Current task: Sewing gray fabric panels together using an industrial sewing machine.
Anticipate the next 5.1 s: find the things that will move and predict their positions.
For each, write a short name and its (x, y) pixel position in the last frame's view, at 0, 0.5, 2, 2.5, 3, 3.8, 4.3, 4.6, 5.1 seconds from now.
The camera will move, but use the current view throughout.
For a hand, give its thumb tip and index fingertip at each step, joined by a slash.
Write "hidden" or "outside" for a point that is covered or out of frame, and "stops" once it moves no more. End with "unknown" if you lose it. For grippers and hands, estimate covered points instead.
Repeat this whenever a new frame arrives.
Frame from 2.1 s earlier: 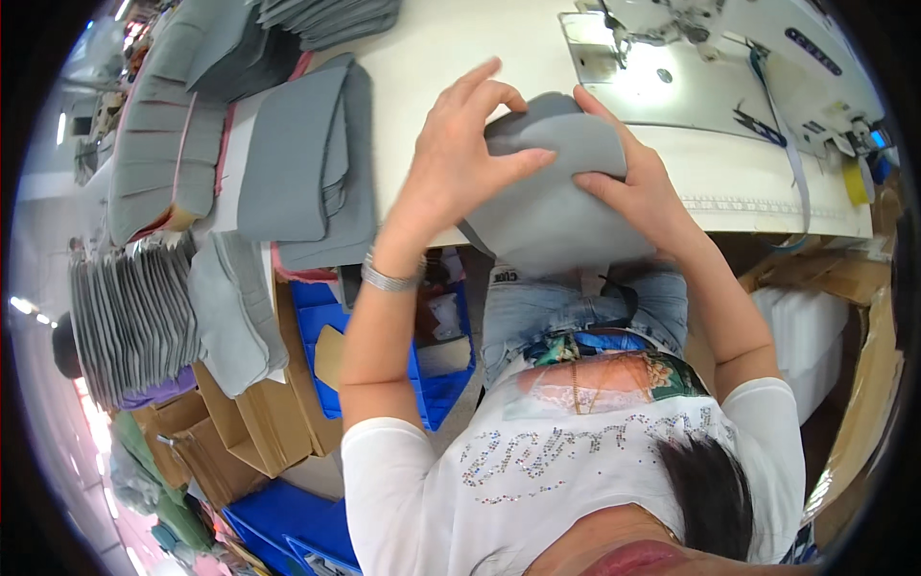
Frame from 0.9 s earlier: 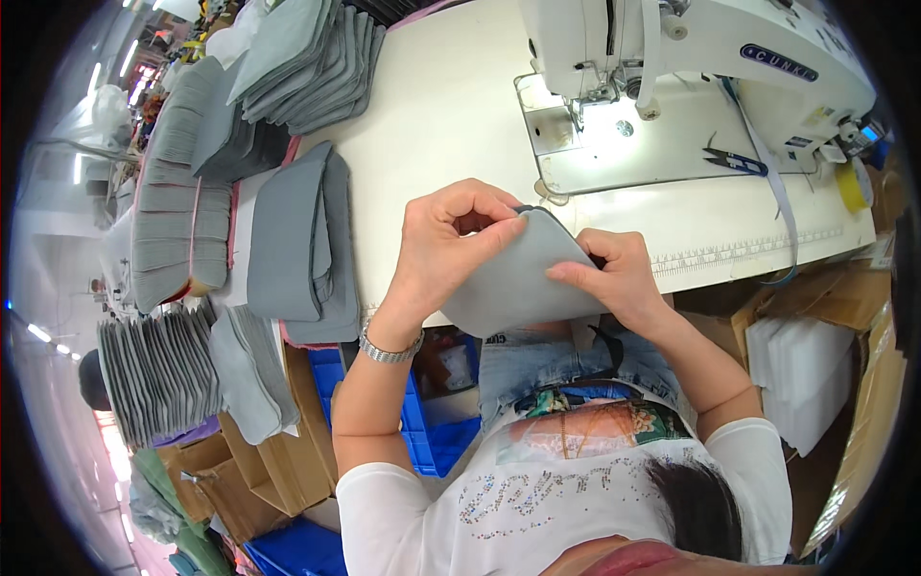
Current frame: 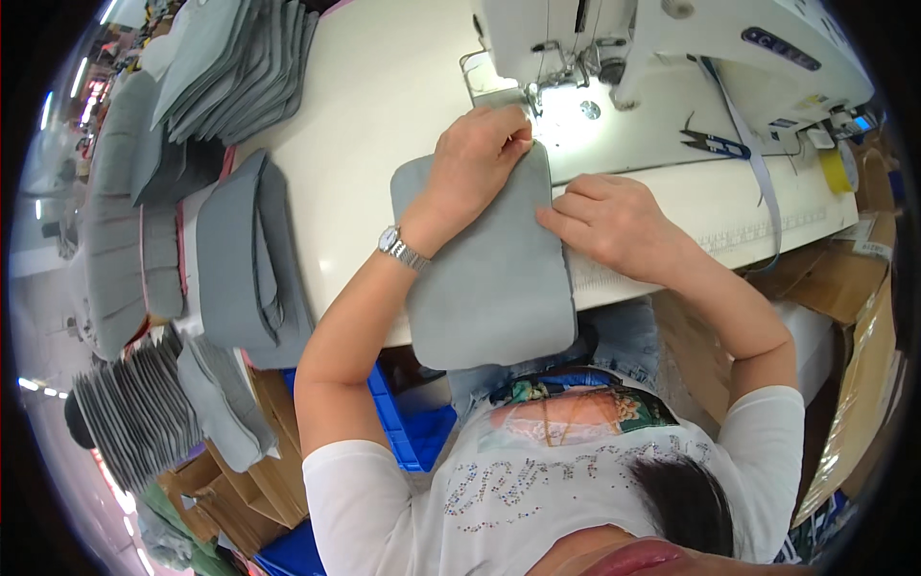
pair of gray fabric panels: (486, 252) (482, 220) (491, 205) (489, 206) (490, 214) (488, 209) (489, 202) (487, 199) (484, 190)
left hand: (519, 138)/(514, 131) (513, 113)/(503, 103) (544, 307)/(560, 291) (514, 301)/(546, 279) (538, 313)/(557, 296) (542, 301)/(558, 284) (545, 216)/(551, 186) (537, 230)/(548, 191) (541, 234)/(555, 190)
right hand: (573, 232)/(554, 215) (571, 195)/(558, 179) (620, 286)/(606, 276) (599, 308)/(582, 297) (593, 309)/(583, 302) (593, 292)/(597, 281) (613, 325)/(600, 303) (608, 318)/(600, 301) (606, 302)/(607, 291)

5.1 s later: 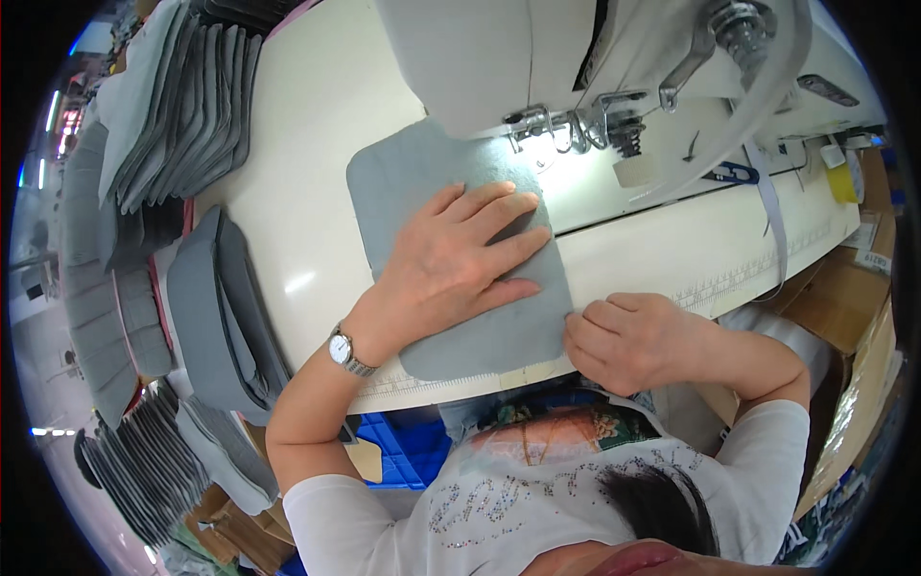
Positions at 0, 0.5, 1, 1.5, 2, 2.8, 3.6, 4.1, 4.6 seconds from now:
pair of gray fabric panels: (458, 242) (451, 197) (433, 163) (433, 156) (413, 116) (397, 189) (426, 236) stops
left hand: (525, 287)/(539, 239) (506, 221)/(521, 195) (484, 262)/(498, 247) (477, 260)/(505, 252) (472, 201)/(498, 194) (508, 197)/(521, 162) (504, 307)/(515, 289) (517, 304)/(530, 294) (516, 306)/(532, 295)
right hand: (598, 353)/(598, 344) (598, 281)/(580, 267) (562, 244)/(550, 235) (581, 250)/(555, 236) (568, 195)/(538, 182) (581, 170)/(542, 162) (604, 191)/(574, 180) (593, 314)/(568, 297) (577, 305)/(563, 283)

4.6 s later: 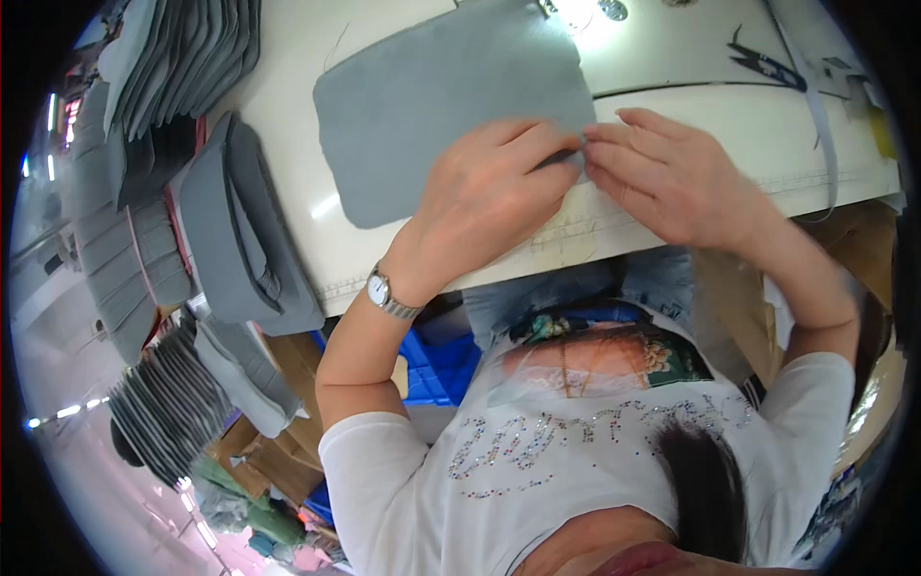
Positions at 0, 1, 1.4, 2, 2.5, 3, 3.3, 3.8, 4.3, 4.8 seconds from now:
pair of gray fabric panels: (450, 104) (446, 93) (430, 62) (398, 23) (408, 63) (456, 118) (462, 121) (465, 137) (466, 129) (465, 126)
left hand: (552, 185)/(569, 171) (556, 81)/(561, 55) (528, 133)/(547, 111) (502, 53)/(533, 44) (514, 64)/(541, 32) (562, 69)/(562, 37) (463, 180)/(453, 158) (499, 259)/(525, 240) (493, 244)/(497, 239) (520, 113)/(524, 96)
right hand: (621, 183)/(605, 155) (618, 161)/(622, 153) (599, 121)/(587, 105) (594, 63)/(555, 44) (621, 60)/(577, 52) (624, 57)/(590, 43) (624, 41)/(602, 30) (591, 243)/(569, 228) (583, 253)/(566, 239) (587, 256)/(586, 242)

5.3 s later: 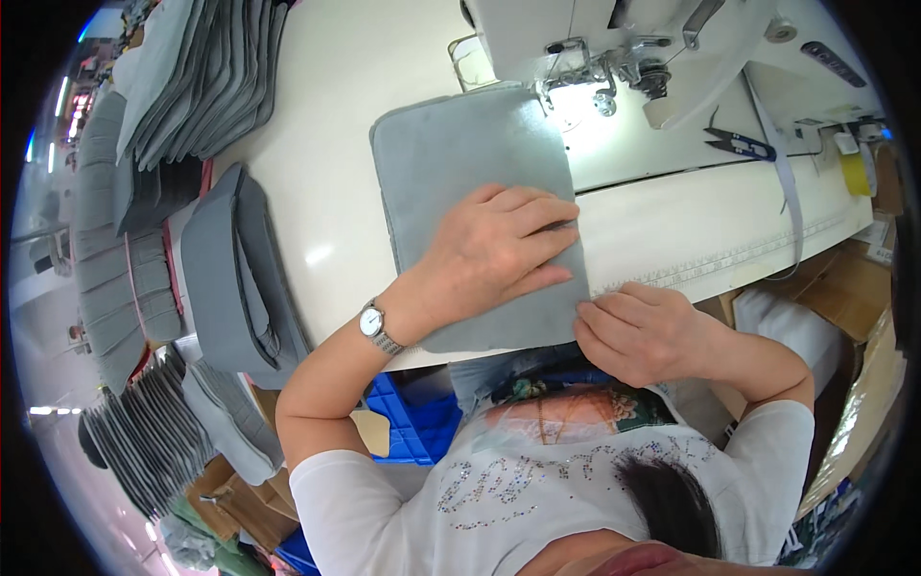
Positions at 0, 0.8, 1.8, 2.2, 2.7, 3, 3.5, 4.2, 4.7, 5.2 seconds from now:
pair of gray fabric panels: (482, 213) (469, 148) (479, 111) (466, 107) (463, 100) (466, 124) (455, 121) (466, 137) stops
white foam padding sheet: hidden hidden (793, 343) (757, 376) (527, 292) (491, 234) (476, 194) hidden hidden hidden
left hand: (557, 275)/(569, 238) (536, 175)/(549, 151) (448, 159)/(453, 139) (450, 116)/(449, 108) (457, 138)/(457, 126) (478, 175)/(480, 160) (447, 170)/(447, 156) (532, 216)/(553, 202) (548, 223)/(561, 210) (533, 225)/(546, 210)
right hand: (608, 340)/(594, 324) (604, 232)/(607, 227) (780, 343)/(810, 318) (767, 435)/(776, 419) (572, 349)/(556, 328) (519, 261)/(494, 235) (533, 213)/(526, 180) (591, 253)/(584, 237) (611, 245)/(603, 219) (603, 248)/(593, 228)

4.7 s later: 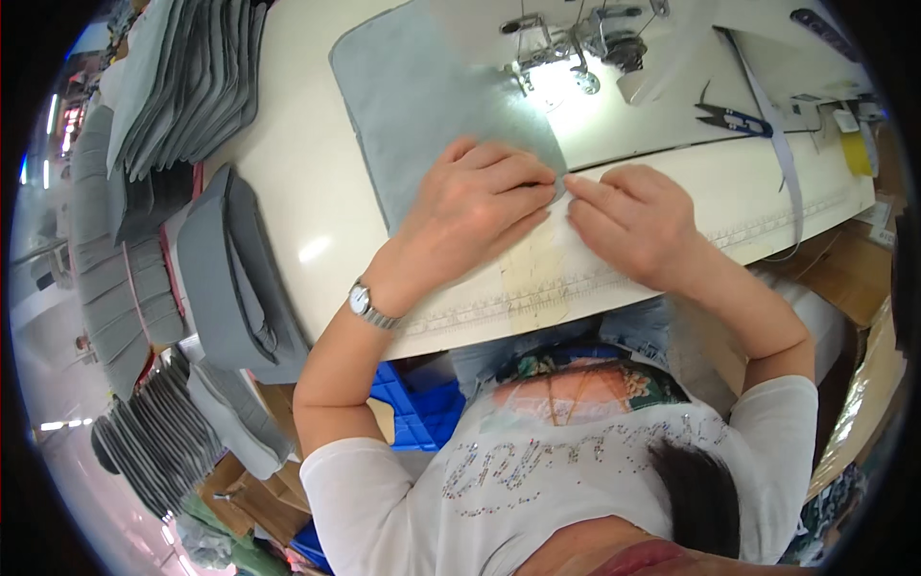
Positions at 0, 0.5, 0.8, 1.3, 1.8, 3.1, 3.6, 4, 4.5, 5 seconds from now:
pair of gray fabric panels: (443, 118) (445, 119) (445, 113) (437, 95) (398, 67) (399, 151) (401, 153) (416, 165) (423, 175) (423, 174)
left hand: (532, 208)/(544, 194) (518, 210)/(530, 195) (522, 207)/(537, 192) (515, 183)/(530, 164) (492, 136)/(511, 115) (496, 173)/(482, 173) (501, 167)/(514, 143) (522, 177)/(529, 137) (527, 165)/(531, 129) (514, 183)/(516, 158)
right hand: (598, 228)/(588, 202) (590, 231)/(578, 211) (599, 221)/(582, 200) (590, 193)/(575, 174) (564, 143)/(547, 129) (532, 146)/(506, 133) (572, 179)/(551, 163) (577, 137)/(542, 114) (575, 132)/(564, 124) (590, 130)/(581, 128)

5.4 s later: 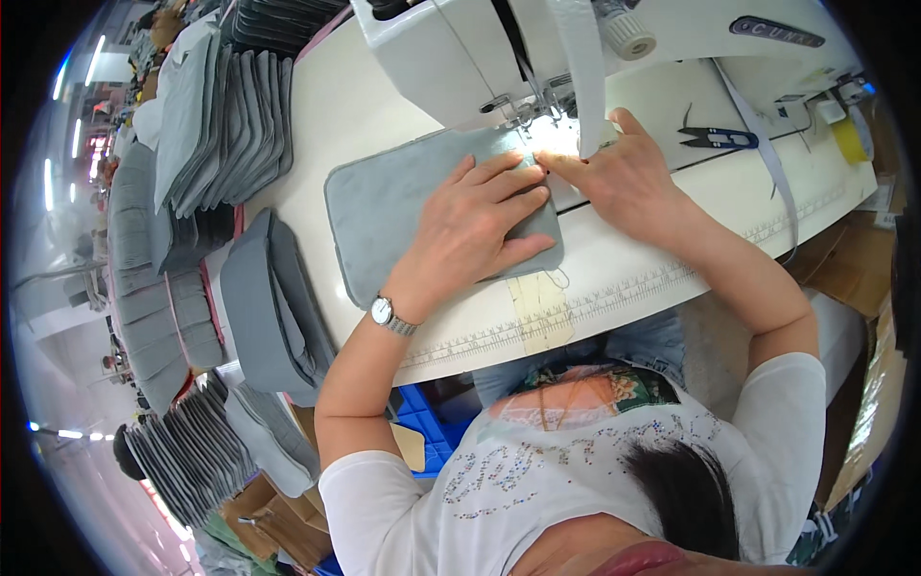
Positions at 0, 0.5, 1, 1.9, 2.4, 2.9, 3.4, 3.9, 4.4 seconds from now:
pair of gray fabric panels: (440, 213) (438, 201) (432, 183) (412, 157) (411, 177) (479, 243) (484, 233) (458, 260) (453, 267)
left hand: (541, 238)/(539, 193) (542, 240)/(545, 220) (534, 218)/(534, 201) (512, 178)/(525, 158) (512, 179)/(520, 146) (556, 256)/(544, 208) (500, 195)/(464, 142) (494, 356)/(517, 316) (479, 363)/(498, 326)
right hand: (579, 165)/(538, 152) (583, 173)/(547, 166) (586, 162)/(546, 151) (581, 157)/(540, 149) (590, 158)/(542, 146) (596, 156)/(548, 143) (600, 168)/(562, 155) (587, 148)/(561, 137) (706, 126)/(680, 97)

